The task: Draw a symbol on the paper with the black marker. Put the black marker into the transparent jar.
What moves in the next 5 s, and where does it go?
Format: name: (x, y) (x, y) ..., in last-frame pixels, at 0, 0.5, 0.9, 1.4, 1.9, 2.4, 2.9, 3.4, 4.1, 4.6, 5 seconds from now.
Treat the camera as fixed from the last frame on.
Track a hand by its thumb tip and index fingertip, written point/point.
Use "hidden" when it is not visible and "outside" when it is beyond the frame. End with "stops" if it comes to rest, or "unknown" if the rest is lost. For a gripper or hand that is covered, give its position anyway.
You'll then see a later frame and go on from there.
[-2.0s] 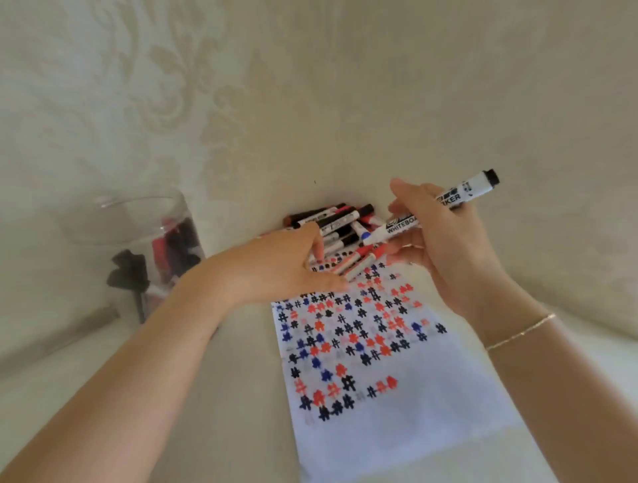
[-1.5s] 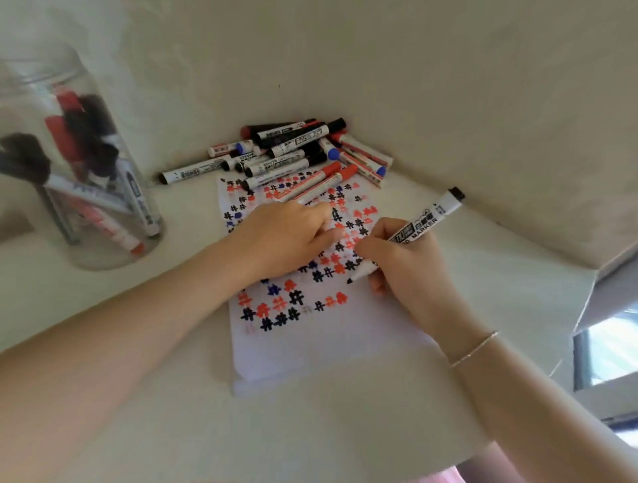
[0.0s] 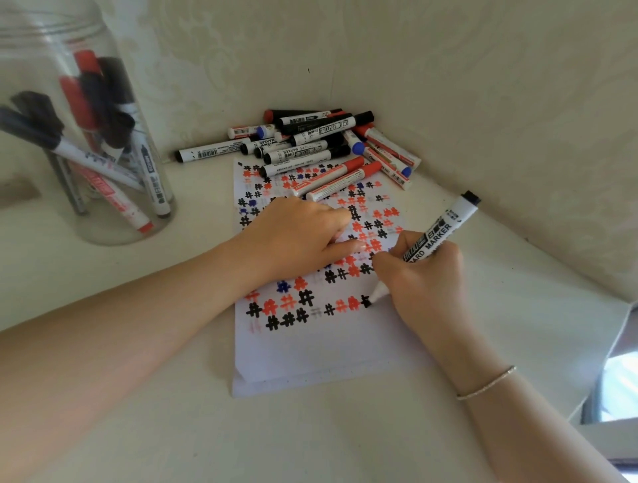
black whiteboard marker: (427, 244) (441, 235) (423, 181) (416, 202) (382, 196) (368, 184) outside outside (53, 12) (62, 36) (69, 54)
black whiteboard marker: (212, 151) (212, 151) (212, 151) (212, 151) (212, 151) (212, 151) (203, 153) (194, 155) (228, 46) (264, 36) (319, 35)
left hand: (367, 242)/(326, 238) (366, 238)/(328, 236) (323, 201)/(336, 163) (335, 210)/(338, 190) (355, 199)/(354, 191) (322, 176)/(327, 182) outside outside (78, 23)/(65, 11) outside (297, 66)/(315, 75)
right hand: (382, 261)/(397, 273) (381, 244)/(400, 260) (403, 160)/(399, 161) (405, 180)/(406, 186) (369, 168)/(361, 181) (347, 157)/(345, 170) outside (227, 151)/(206, 138) (218, 20)/(234, 10) outside (250, 19)/(289, 43)

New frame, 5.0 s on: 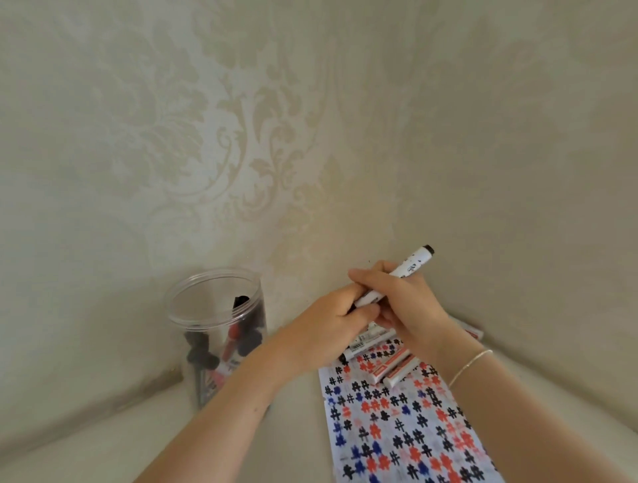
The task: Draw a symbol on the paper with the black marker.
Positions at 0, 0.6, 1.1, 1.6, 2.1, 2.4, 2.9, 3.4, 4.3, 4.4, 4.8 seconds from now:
black whiteboard marker: (393, 278) (505, 346) (537, 441) (536, 436) (538, 434) (530, 437) (555, 440) (539, 439) (467, 427) (468, 431) (462, 438)
left hand: (380, 301)/(392, 302) (424, 393)/(407, 388) (471, 448)/(423, 433) (470, 453)/(421, 436) (470, 454)/(422, 436) (471, 453)/(422, 437) (469, 450)/(426, 427) (429, 409)/(434, 378) (430, 426)/(447, 428) (427, 427)/(442, 417) (457, 400)/(446, 433)
right hand: (347, 274)/(375, 288) (440, 336)/(440, 349) (487, 452)/(511, 475) (489, 453)/(512, 476) (491, 454)/(514, 477) (487, 459)/(509, 479) (479, 431)/(513, 464) (516, 414)/(530, 430) (505, 410)/(495, 436) (497, 414)/(496, 442) (487, 408)/(495, 452)

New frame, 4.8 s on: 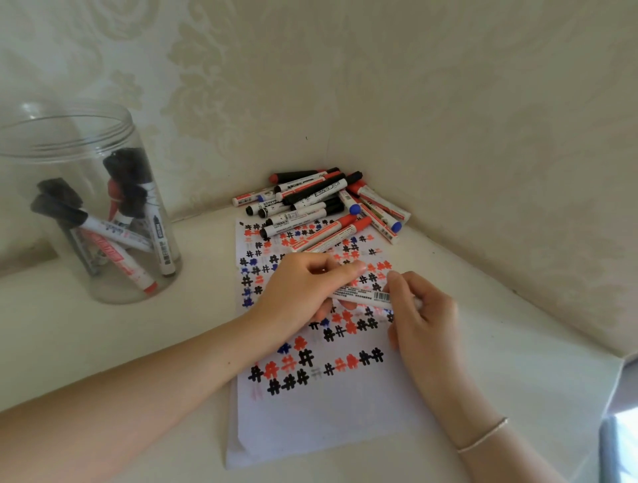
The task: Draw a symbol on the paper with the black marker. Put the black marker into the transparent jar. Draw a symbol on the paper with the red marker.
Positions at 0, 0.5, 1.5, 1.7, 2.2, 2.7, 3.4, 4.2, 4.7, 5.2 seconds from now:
black whiteboard marker: (364, 297) (266, 50) (9, 41) (67, 111) (128, 171) hidden hidden hidden hidden hidden
red whiteboard marker: (250, 198) (250, 198) (214, 157) (205, 147) (191, 106) (226, 76) (261, 64) (442, 256) (439, 294) (435, 291)
left hand: (365, 263)/(350, 292) (251, 17)/(233, 5) outside (56, 52)/(55, 59) (88, 125)/(92, 143) (217, 93)/(205, 97) (254, 82)/(250, 111) (365, 283)/(347, 291) (374, 310)/(340, 314) (373, 311)/(340, 316)
right hand: (391, 270)/(391, 306) (320, 88)/(306, 108) (226, 194)/(222, 191) (199, 147)/(204, 141) (206, 49)/(217, 50) (246, 24)/(250, 41) (213, 58)/(253, 78) (386, 250)/(406, 267) (394, 305)/(412, 320) (395, 305)/(414, 319)

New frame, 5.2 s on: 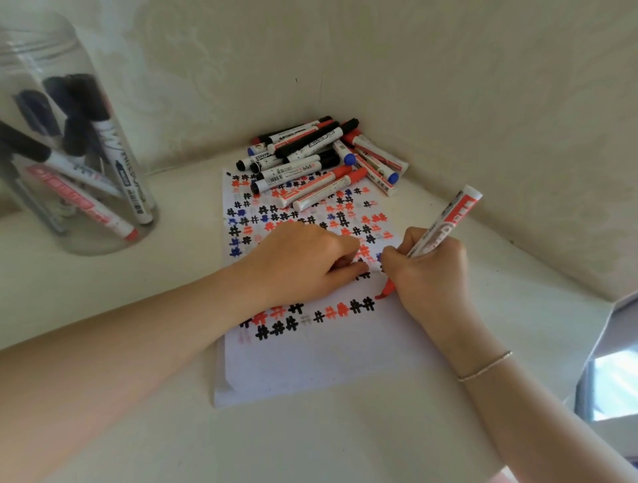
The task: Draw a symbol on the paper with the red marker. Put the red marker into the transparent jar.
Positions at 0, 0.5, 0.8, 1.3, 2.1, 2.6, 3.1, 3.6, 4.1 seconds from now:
red whiteboard marker: (432, 240) (436, 240) (426, 244) (443, 240) (413, 245) (397, 238) (363, 245) (359, 216) outside
left hand: (368, 261)/(333, 266) (368, 260)/(333, 267) (369, 261)/(334, 266) (368, 255)/(348, 252) (356, 255)/(371, 228) (376, 245)/(383, 230) (348, 224)/(343, 238) (334, 198)/(336, 204) outside
right hand: (390, 255)/(409, 269) (390, 257)/(408, 270) (385, 261)/(401, 275) (384, 243)/(407, 265) (391, 222)/(402, 240) (407, 215)/(415, 224) (384, 220)/(380, 246) (382, 186)/(393, 223) outside/(98, 13)

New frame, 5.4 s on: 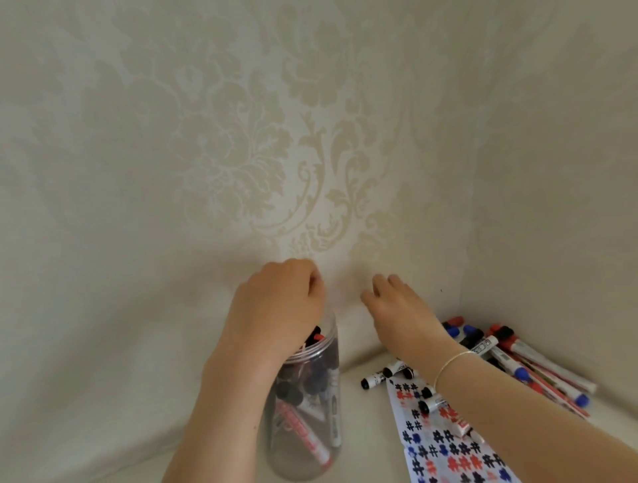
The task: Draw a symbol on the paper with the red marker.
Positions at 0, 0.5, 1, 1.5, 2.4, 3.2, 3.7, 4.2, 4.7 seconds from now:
red whiteboard marker: hidden (374, 232) (408, 222) (525, 279) outside outside outside outside outside
left hand: (318, 271)/(320, 284) (388, 249)/(389, 265) (401, 250)/(411, 277) (564, 310)/(575, 359) outside outside outside outside outside
right hand: (404, 335)/(383, 320) (359, 199)/(375, 187) (373, 230)/(396, 239) (497, 272)/(540, 297) outside outside outside outside outside

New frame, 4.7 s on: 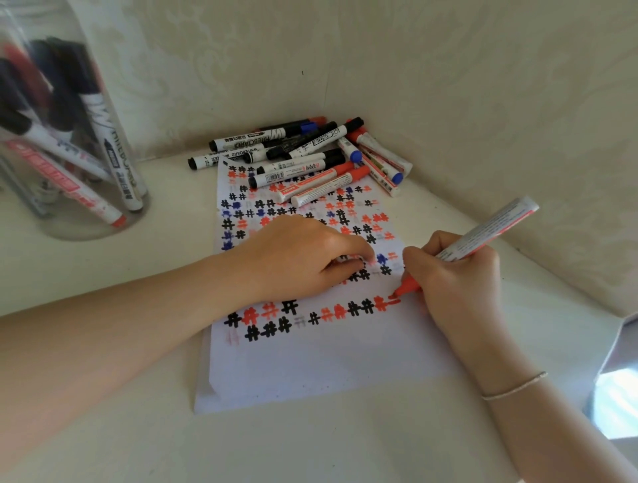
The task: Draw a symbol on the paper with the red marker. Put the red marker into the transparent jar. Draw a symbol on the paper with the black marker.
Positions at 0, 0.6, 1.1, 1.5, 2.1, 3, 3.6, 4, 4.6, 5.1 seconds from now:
red whiteboard marker: (467, 245) (460, 243) (488, 249) (452, 248) (413, 249) (348, 102) hidden outside (2, 41) outside
black whiteboard marker: (251, 138) (251, 138) (251, 138) (251, 138) (251, 138) (231, 145) (218, 149) (207, 107) (183, 18) outside
left hand: (364, 255)/(376, 250) (364, 255)/(377, 249) (351, 239)/(376, 181) (365, 254)/(386, 184) (372, 260)/(389, 234) (347, 59)/(332, 88) unknown
right hand: (409, 261)/(423, 275) (409, 264)/(423, 279) (452, 220)/(446, 231) (422, 223)/(429, 247) (435, 218)/(409, 234) (404, 90)/(425, 143) (216, 124)/(204, 121) (190, 137)/(182, 129) outside outside

